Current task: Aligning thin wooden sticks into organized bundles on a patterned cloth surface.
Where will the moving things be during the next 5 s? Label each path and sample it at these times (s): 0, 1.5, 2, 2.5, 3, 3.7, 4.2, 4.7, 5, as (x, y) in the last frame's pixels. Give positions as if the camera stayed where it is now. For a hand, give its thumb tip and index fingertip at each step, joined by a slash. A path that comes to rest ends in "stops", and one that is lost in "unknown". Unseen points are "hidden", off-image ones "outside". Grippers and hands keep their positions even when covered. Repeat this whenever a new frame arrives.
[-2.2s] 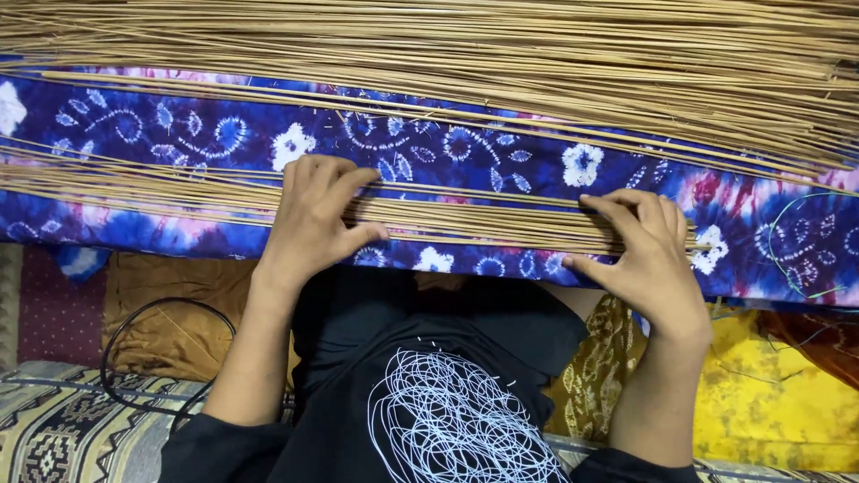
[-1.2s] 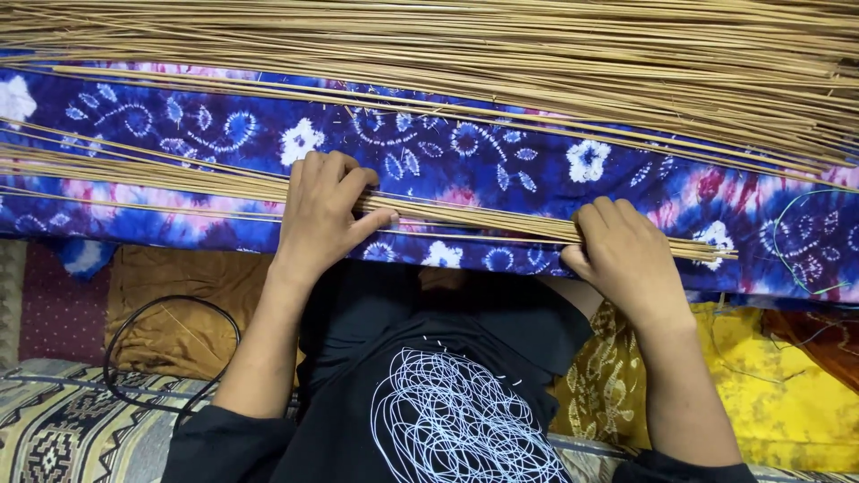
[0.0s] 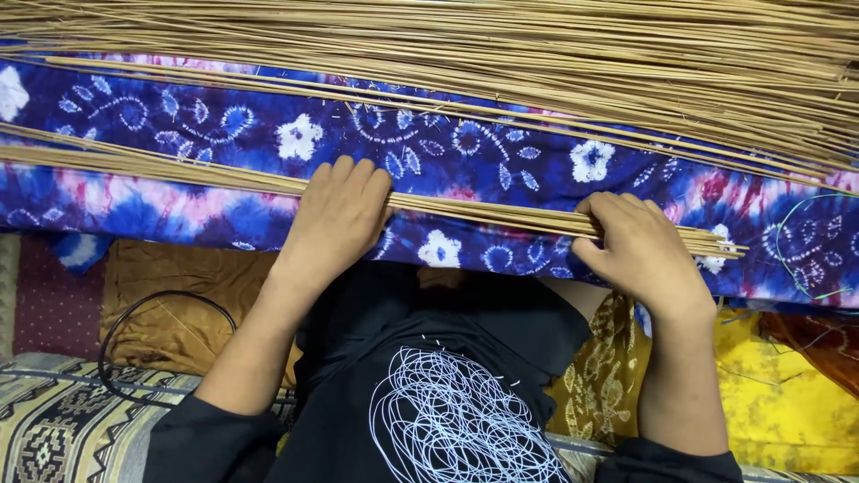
small bundle of thin wooden sticks: (369, 197) (343, 181) (335, 180) (343, 189) (345, 193) (347, 189) (345, 191) (345, 188) (335, 195)
left hand: (389, 207)/(379, 191) (333, 149)/(318, 186) (357, 150)/(338, 180) (362, 192)/(352, 180) (364, 167)/(348, 193) (398, 185)/(379, 195) (391, 194)/(387, 184) (401, 200)/(396, 170) (403, 153)/(399, 143)
right hand: (586, 242)/(587, 223) (735, 194)/(662, 139) (780, 186)/(738, 137) (769, 177)/(760, 174) (732, 169)/(654, 166) (528, 216)/(549, 195) (553, 220)/(559, 201) (556, 216)/(558, 193) (564, 173)/(560, 163)

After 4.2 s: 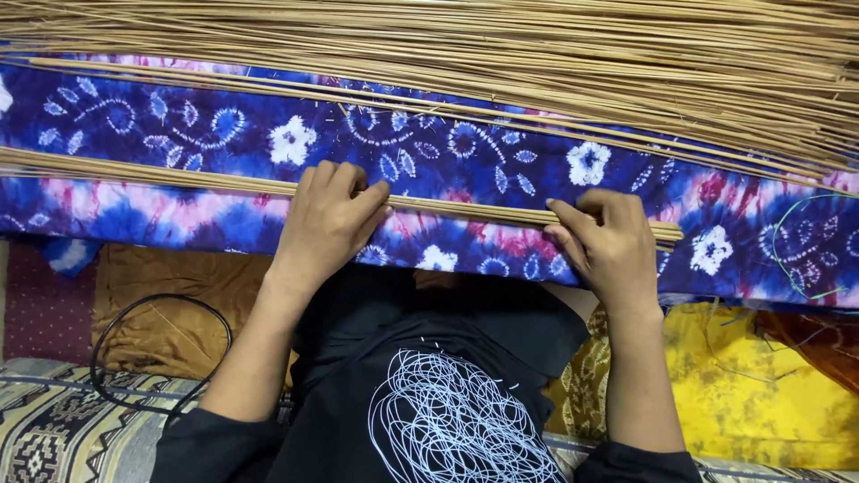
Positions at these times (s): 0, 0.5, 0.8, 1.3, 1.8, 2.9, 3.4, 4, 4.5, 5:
small bundle of thin wooden sticks: (342, 196) (342, 194) (325, 205) stops
long single wooden stick: hidden hidden (429, 114) (429, 111) (431, 104) (439, 115) (435, 118) (421, 107) (415, 106) (411, 164)
left hand: (389, 199)/(385, 189) (398, 205)/(394, 175) (400, 158)/(395, 148) (398, 110)/(389, 111) (323, 52)/(323, 49) (401, 115)/(387, 99) (403, 115)/(392, 114) (389, 102)/(379, 107) (377, 97)/(362, 103) (357, 161)/(340, 173)
right hand: (550, 223)/(556, 204) (553, 219)/(556, 197) (560, 177)/(557, 166) (546, 138)/(548, 132) (549, 135)/(550, 128) (570, 109)/(579, 112) (568, 115)/(565, 116) (611, 109)/(599, 96) (576, 114)/(576, 120) (552, 175)/(556, 181)

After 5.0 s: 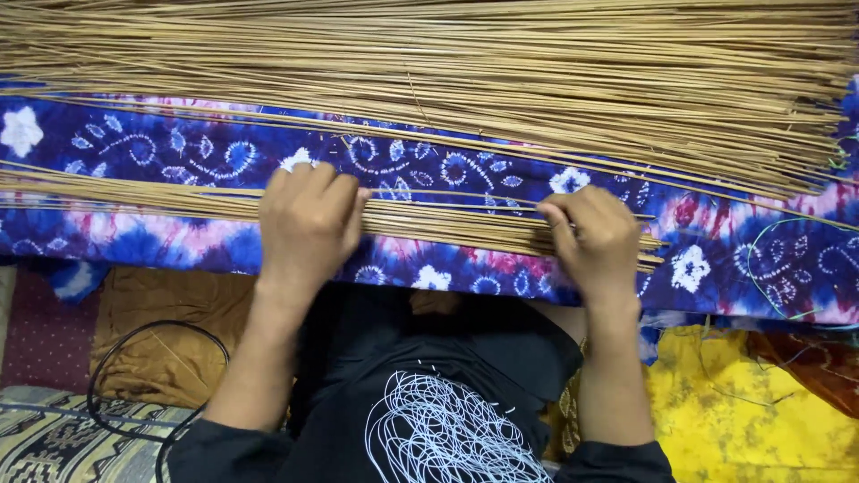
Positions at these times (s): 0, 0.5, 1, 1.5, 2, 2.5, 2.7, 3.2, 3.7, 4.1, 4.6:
long single wooden stick: (416, 190) (432, 203) (482, 169) (546, 162) (638, 132) (610, 99) (483, 43) (642, 47) (294, 174) (311, 182) (317, 164)
left hand: (366, 188)/(351, 198) (399, 199)/(385, 209) (366, 168)/(354, 176) (350, 163)/(349, 167) (375, 168)/(369, 174) (322, 160)/(324, 163) (327, 165)/(328, 171) (421, 199)/(416, 184) (403, 187)/(400, 147) (409, 186)/(403, 180) (404, 173)/(395, 170)
right hand: (543, 202)/(547, 208) (515, 211)/(517, 211) (602, 190)/(588, 189) (583, 160)/(578, 168) (523, 159)/(530, 156) (541, 158)/(550, 103) (469, 179)/(469, 119) (543, 147)/(513, 148) (536, 189)/(529, 177) (510, 198)/(508, 191) (515, 195)/(524, 173)

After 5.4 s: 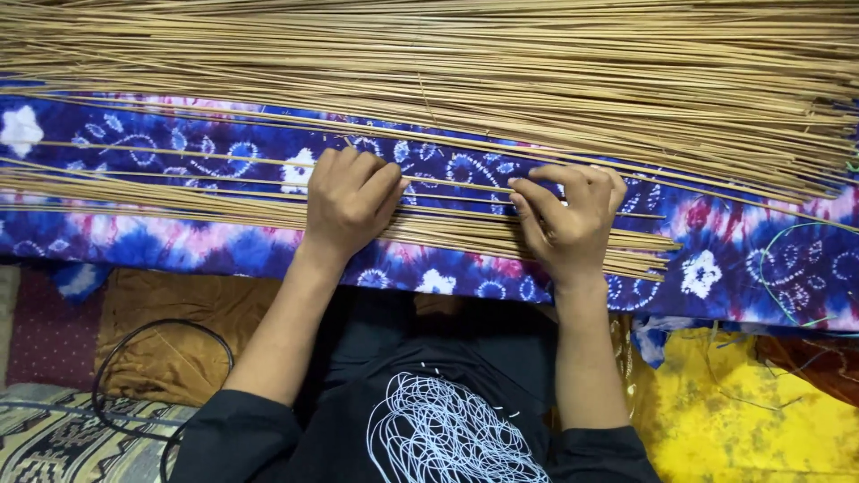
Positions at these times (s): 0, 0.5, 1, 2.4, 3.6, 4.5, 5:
long single wooden stick: (322, 165) (395, 187) (438, 214) (402, 212) hidden hidden hidden
left hand: (406, 172)/(395, 174) (383, 181)/(380, 184) (417, 213)/(405, 214) (391, 200)/(386, 202) (377, 187)/(370, 184) (408, 230)/(386, 198) (408, 231)/(386, 199)
right hand: (513, 190)/(514, 185) (538, 186)/(534, 192) (516, 220)/(522, 219) (514, 221)/(522, 227) (576, 214)/(571, 211) (594, 279)/(614, 258) (592, 270)/(605, 259)

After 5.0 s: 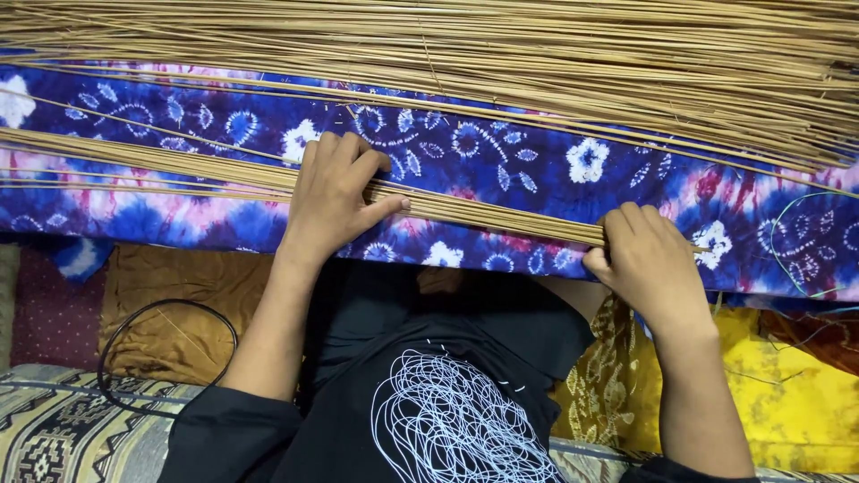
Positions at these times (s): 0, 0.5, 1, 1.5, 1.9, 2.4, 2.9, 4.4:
small bundle of thin wooden sticks: (356, 193) (353, 189) (346, 184) (333, 181) (331, 180) (325, 182) stops
left hand: (409, 206)/(384, 172) (383, 198)/(357, 180) (361, 167)/(334, 187) (378, 155)/(348, 182) (380, 159)/(347, 183) (365, 166)/(341, 182) (373, 168)/(335, 184) (376, 195)/(346, 180)
right hand: (601, 245)/(615, 233) (598, 213)/(597, 191) (767, 204)/(681, 116) (737, 185)/(689, 132) (634, 182)/(645, 143) (617, 199)/(623, 157) (609, 193)/(614, 173) (605, 187)/(589, 180)

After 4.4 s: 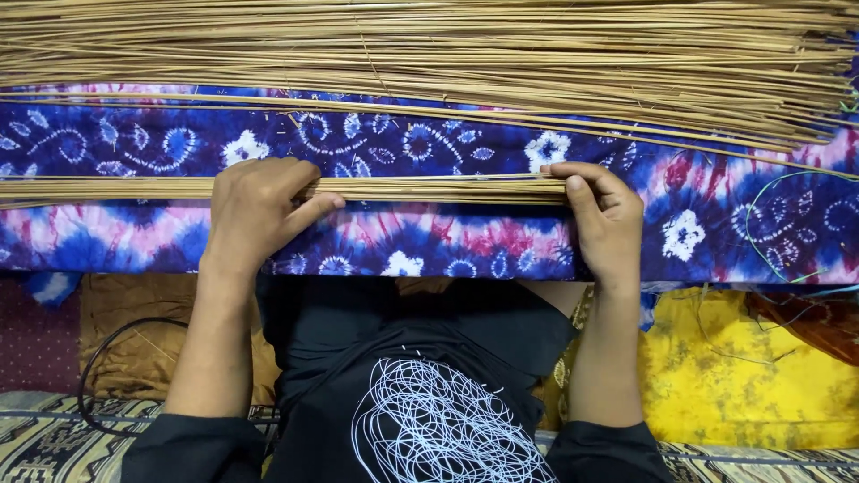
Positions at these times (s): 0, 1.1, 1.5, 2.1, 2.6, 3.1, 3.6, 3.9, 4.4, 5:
small bundle of thin wooden sticks: (282, 188) (286, 181) (281, 184) (287, 186) (297, 193) (313, 197) (312, 196) (313, 197) (309, 197) (306, 200)
left hand: (342, 198)/(310, 185) (336, 186)/(300, 187) (394, 199)/(377, 172) (377, 200)/(367, 177) (386, 210)/(383, 188) (344, 204)/(340, 188) (340, 205)/(331, 189) (347, 207)/(336, 193) (351, 207)/(338, 189) (354, 203)/(347, 191)
right hand: (571, 175)/(555, 170) (569, 190)/(550, 184) (558, 189)/(537, 185) (514, 207)/(506, 190) (491, 213)/(483, 195) (507, 209)/(496, 190) (671, 186)/(622, 139) (662, 185)/(632, 138) (534, 210)/(528, 199) (546, 209)/(537, 194)

